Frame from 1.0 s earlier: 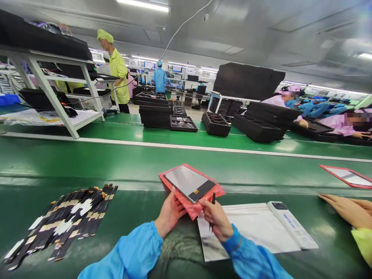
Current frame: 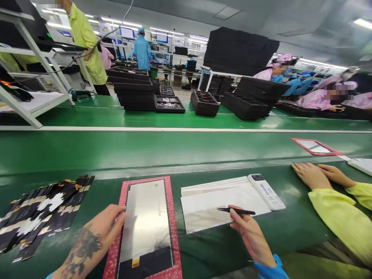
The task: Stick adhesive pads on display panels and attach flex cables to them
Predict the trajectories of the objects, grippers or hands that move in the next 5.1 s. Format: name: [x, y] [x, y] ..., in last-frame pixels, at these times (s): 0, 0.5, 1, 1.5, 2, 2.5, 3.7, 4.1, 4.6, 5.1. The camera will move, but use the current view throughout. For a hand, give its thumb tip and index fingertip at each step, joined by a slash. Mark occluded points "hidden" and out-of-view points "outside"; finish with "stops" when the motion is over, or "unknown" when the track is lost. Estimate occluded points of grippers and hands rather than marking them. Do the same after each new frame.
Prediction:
black tweezers: [237, 211] [253, 219] [250, 217] [247, 215] [263, 245] [230, 235] [197, 244] [194, 254] stops
gray adhesive pad: [218, 215] [218, 215] [218, 215] [219, 213] [215, 241] [195, 234] [160, 250] [155, 258] stops
left hand: [125, 220]/[129, 213] [222, 203]/[232, 204] [220, 202]/[230, 200] [222, 202]/[232, 201] [224, 202]/[234, 197] [163, 230]/[160, 242] [144, 256]/[140, 236] [139, 265]/[137, 243] [140, 268]/[143, 248] [139, 267]/[141, 249]
right hand: [230, 209]/[228, 207] [243, 215]/[247, 216] [242, 213]/[245, 216] [241, 209]/[243, 213] [249, 244]/[251, 246] [220, 233]/[224, 232] [186, 244]/[191, 243] [183, 253]/[184, 253] [183, 252]/[182, 254] [183, 252]/[181, 254]

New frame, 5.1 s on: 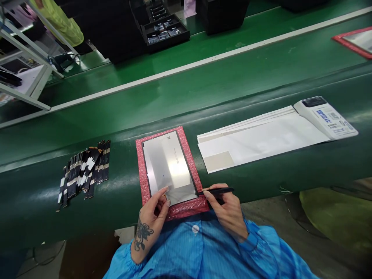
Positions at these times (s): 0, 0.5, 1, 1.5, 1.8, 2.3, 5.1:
gray adhesive pad: [181, 194] [180, 194] [181, 193] [181, 193] [181, 193] [181, 193] [168, 198]
left hand: [168, 201]/[167, 190] [169, 200]/[167, 187] [169, 201]/[168, 188] [167, 201]/[169, 189] [165, 199]/[162, 189] [166, 199]/[170, 185] [88, 182]/[96, 181]
right hand: [205, 190]/[204, 191] [204, 190]/[205, 190] [204, 190]/[206, 190] [205, 190]/[207, 189] [205, 190]/[207, 189] [205, 191]/[207, 189] [202, 193]/[195, 187]

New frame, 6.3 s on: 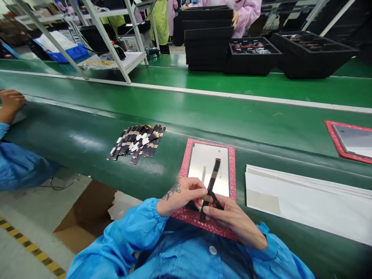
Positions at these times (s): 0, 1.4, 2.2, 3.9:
display panel on pink bubble wrap: [209, 180] [209, 180] [209, 180] [202, 162]
black tweezers: [215, 201] [204, 189] [204, 191] [226, 229]
gray adhesive pad: [208, 205] [208, 205] [208, 205] [195, 178]
black flex cable: [211, 186] [204, 177] [206, 177] [200, 154]
left hand: [209, 190]/[204, 195] [191, 209]/[197, 203] [192, 211]/[198, 204] [163, 145]/[179, 149]
right hand: [201, 206]/[199, 207] [200, 191]/[202, 198] [201, 192]/[202, 199] [213, 225]/[211, 210]

